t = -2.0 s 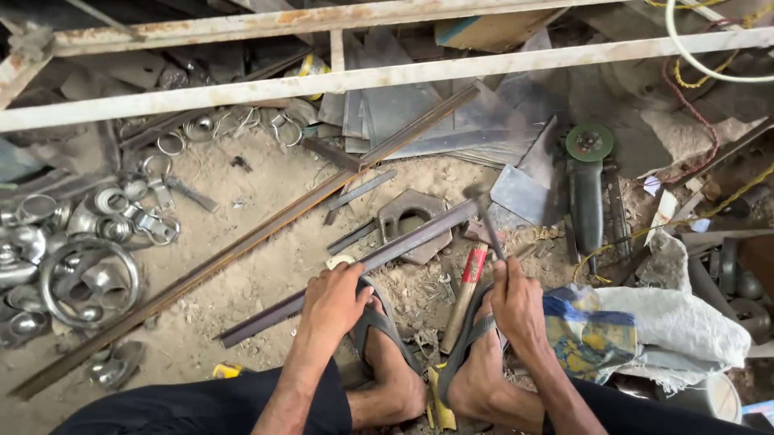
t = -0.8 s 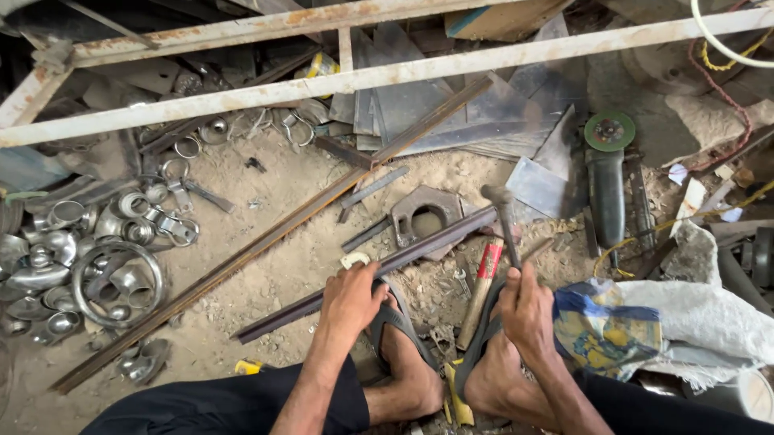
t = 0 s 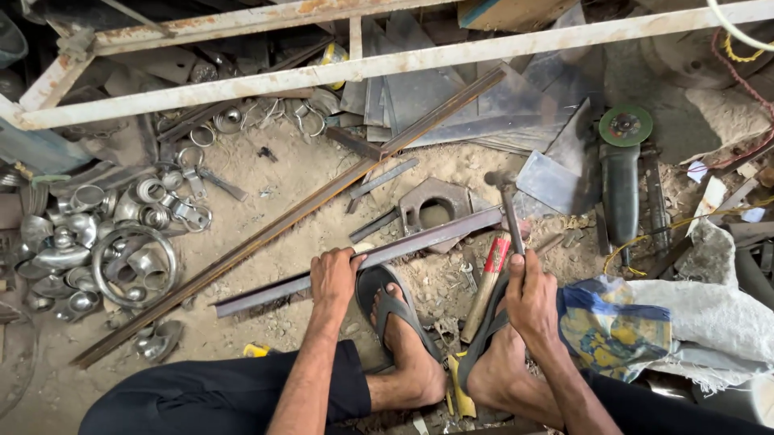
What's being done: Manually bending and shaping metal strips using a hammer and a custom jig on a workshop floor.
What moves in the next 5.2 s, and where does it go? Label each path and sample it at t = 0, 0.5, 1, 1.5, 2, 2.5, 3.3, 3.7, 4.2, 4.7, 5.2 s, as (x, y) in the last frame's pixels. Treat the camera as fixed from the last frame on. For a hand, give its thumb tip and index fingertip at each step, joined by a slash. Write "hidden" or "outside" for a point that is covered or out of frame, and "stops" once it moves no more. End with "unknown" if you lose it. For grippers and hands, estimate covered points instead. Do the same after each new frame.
small metal-handled hammer: (512, 217) (513, 220) (511, 210) (495, 224) (494, 220) (485, 225) (481, 231) (485, 234) (493, 230) (489, 242) (472, 241)
shorter dark purple-grey angle iron: (362, 261) (360, 262) (363, 252) (373, 252) (383, 255) (391, 251) (418, 226) (401, 238) (407, 243) (397, 253) (398, 251)
left hand: (364, 255)/(352, 256) (365, 257)/(353, 257) (372, 250)/(360, 255) (382, 246)/(370, 255) (391, 246)/(380, 254) (400, 247)/(389, 256) (398, 237)/(383, 240) (369, 256)/(353, 244) (380, 255)/(360, 253) (382, 258)/(362, 257) (384, 258)/(364, 260)
right hand: (515, 257)/(517, 262) (518, 263)/(521, 258) (517, 254)/(515, 255) (506, 259)/(504, 271) (508, 255)/(499, 270) (498, 260)/(495, 271) (491, 265)/(496, 273) (491, 270)/(508, 276) (504, 259)/(506, 269) (501, 270)/(501, 274) (484, 274)/(491, 276)

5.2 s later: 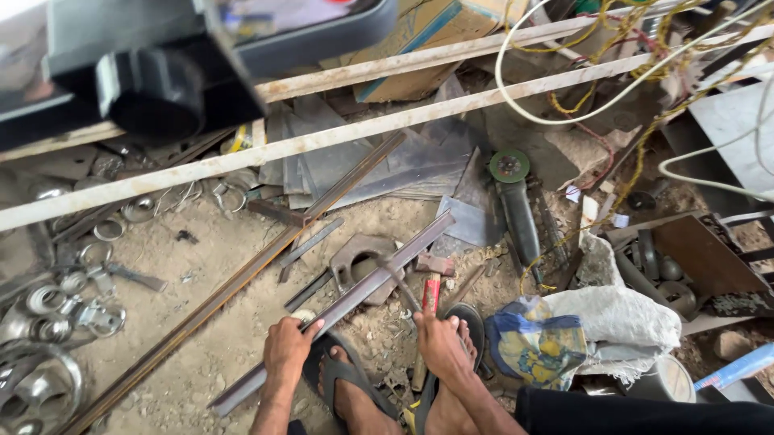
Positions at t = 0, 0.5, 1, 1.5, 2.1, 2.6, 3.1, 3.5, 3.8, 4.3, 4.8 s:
small metal-handled hammer: (403, 288) (391, 291) (391, 293) (402, 277) (408, 270) (424, 269) (430, 272) (405, 287) (399, 285) (402, 290) (412, 281)
shorter dark purple-grey angle iron: (336, 312) (348, 306) (349, 308) (340, 313) (362, 290) (346, 312) (354, 306) (352, 293) (357, 283) (359, 292) (359, 302)
right hand: (419, 317)/(426, 317) (408, 318)/(415, 320) (407, 323)/(414, 317) (418, 305)/(424, 302) (427, 300)/(433, 305) (430, 306)/(428, 316) (429, 307)/(432, 307) (416, 312)/(427, 322) (414, 316)/(421, 322) (419, 321)/(431, 321) (425, 312)/(430, 322)

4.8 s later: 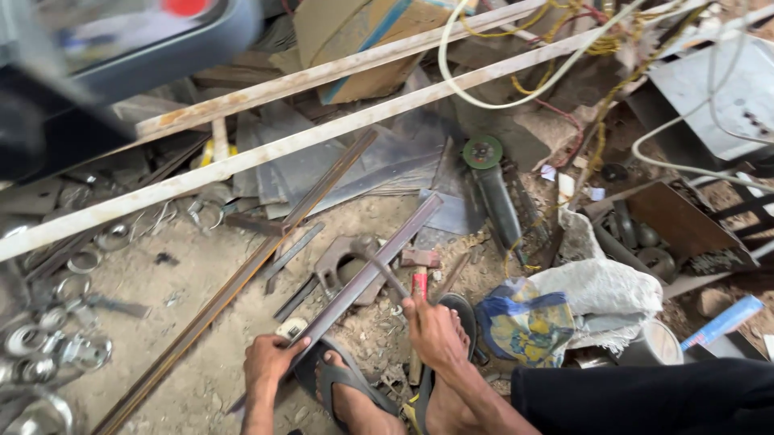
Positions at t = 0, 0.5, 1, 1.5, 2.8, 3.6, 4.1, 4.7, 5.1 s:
small metal-handled hammer: (388, 274) (379, 285) (376, 285) (385, 282) (390, 282) (375, 294) (392, 275) (374, 277) (365, 303)
shorter dark purple-grey angle iron: (343, 302) (348, 289) (346, 285) (350, 289) (360, 285) (361, 280) (361, 278) (365, 270) (364, 278)
left hand: (310, 341)/(289, 345) (310, 335)/(289, 347) (311, 334)/(293, 341) (314, 335)/(288, 339) (326, 327)/(303, 337) (326, 334)/(302, 334) (315, 336)/(299, 339) (318, 332)/(303, 334) (314, 332)/(300, 332)
right hand: (404, 303)/(412, 312) (396, 310)/(405, 314) (396, 310)/(403, 306) (402, 312)/(405, 317) (403, 317)/(412, 314) (396, 325)/(405, 313) (404, 306)/(408, 311) (393, 311)/(403, 318) (385, 331)/(394, 326)

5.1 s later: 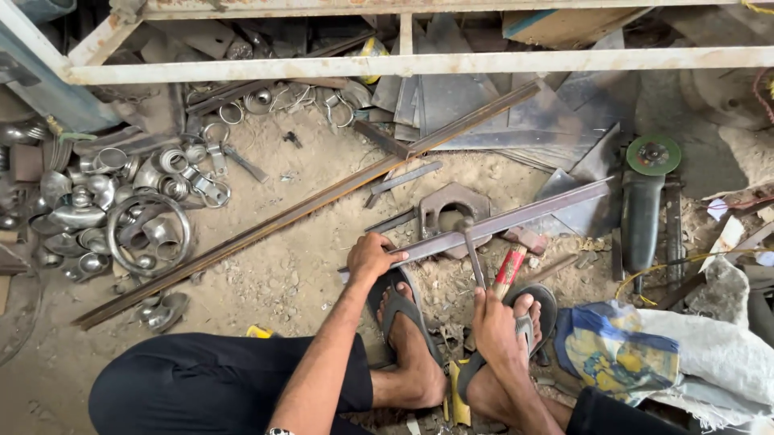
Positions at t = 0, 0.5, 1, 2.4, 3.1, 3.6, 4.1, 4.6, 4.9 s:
small metal-handled hammer: (473, 256) (488, 269) (474, 254) (471, 254) (445, 262) (472, 247) (466, 255) (442, 264) (430, 266)
shorter dark purple-grey angle iron: (475, 232) (474, 232) (468, 228) (491, 221) (490, 220) (494, 217) (496, 223) (493, 226) (495, 220)
left hand: (409, 258)/(394, 252) (417, 254)/(403, 250) (418, 247)/(402, 242) (414, 251)/(389, 255) (410, 254)/(385, 251) (404, 260)/(377, 252) (405, 260)/(376, 256) (385, 266)/(364, 252) (382, 269)/(365, 259)
right hand: (484, 291)/(490, 291) (489, 296)/(504, 303) (480, 287)/(484, 296) (471, 297)/(480, 291) (454, 299)/(461, 304) (470, 290)/(473, 293) (468, 291)/(475, 290) (454, 295)/(459, 299) (443, 300)/(449, 300)

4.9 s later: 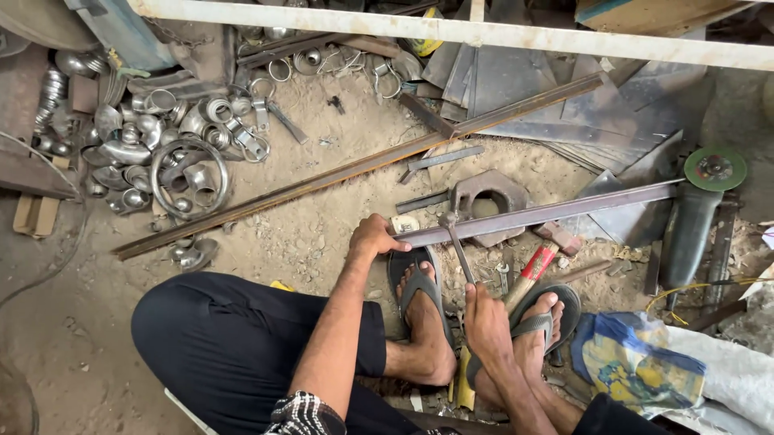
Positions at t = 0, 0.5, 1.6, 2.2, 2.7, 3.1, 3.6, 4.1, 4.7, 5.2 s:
small metal-handled hammer: (461, 254) (463, 266) (506, 276) (538, 244) (544, 233) (543, 246) (554, 247) (548, 241) (547, 240) (527, 238)
shorter dark purple-grey angle iron: (530, 216) (527, 219) (545, 217) (545, 205) (444, 62) (400, 77) stops
long rusty angle iron: (360, 167) (360, 167) (360, 167) (360, 167) (360, 167) (351, 168) (329, 187) (291, 202) (285, 214) (288, 219)
left hand: (408, 251)/(392, 238) (413, 253)/(397, 244) (433, 251)/(429, 219) (423, 241)/(421, 221) (349, 117)/(332, 67) (379, 171)/(365, 143) (347, 190)/(340, 175) (291, 210)/(290, 192) (398, 192)/(389, 186) (393, 214)/(380, 207)
right hand: (469, 290)/(475, 290) (471, 295)/(477, 294) (506, 291)/(504, 303) (536, 281)/(526, 291) (545, 274)/(534, 288) (544, 279)/(533, 297) (553, 281)/(536, 302) (548, 276)/(531, 295) (545, 275)/(532, 292) (531, 272)/(525, 286)

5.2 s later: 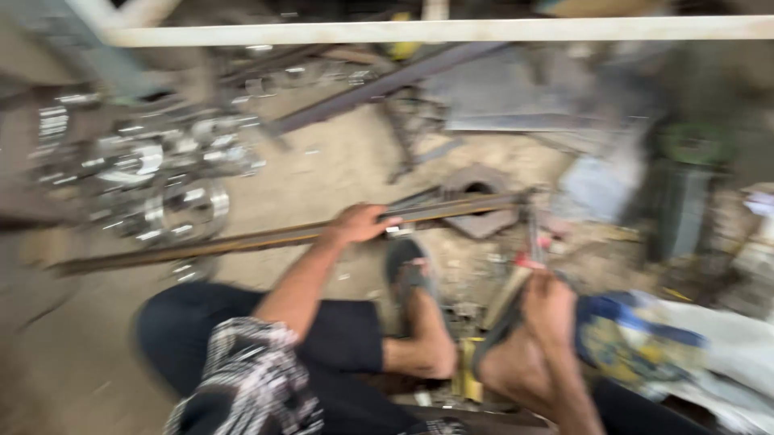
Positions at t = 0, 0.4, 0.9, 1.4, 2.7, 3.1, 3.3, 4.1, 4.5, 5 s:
small metal-handled hammer: (533, 234) (536, 231) (522, 230) (503, 244) (523, 227) (519, 228) (516, 220) (527, 224) (537, 215) (547, 219)
long rusty angle iron: (296, 234) (314, 239) (300, 251) (271, 237) (262, 236) (263, 234) (259, 233) (268, 237) (269, 236) (279, 237)
left hand: (399, 222)/(386, 216) (391, 226)/(379, 219) (375, 229)/(361, 222) (365, 231)/(351, 221) (372, 233)/(352, 225) (373, 228)/(356, 218) (372, 229)/(354, 216) (378, 232)/(358, 221) (390, 233)/(369, 218) (406, 232)/(389, 218)
right hand: (540, 268)/(536, 283) (535, 264)/(533, 288) (524, 263)/(522, 277) (506, 277)/(510, 287) (524, 265)/(522, 278) (511, 268)/(524, 266) (516, 262)/(519, 263) (507, 265)/(514, 266) (522, 264)/(529, 262) (536, 264)/(537, 272)

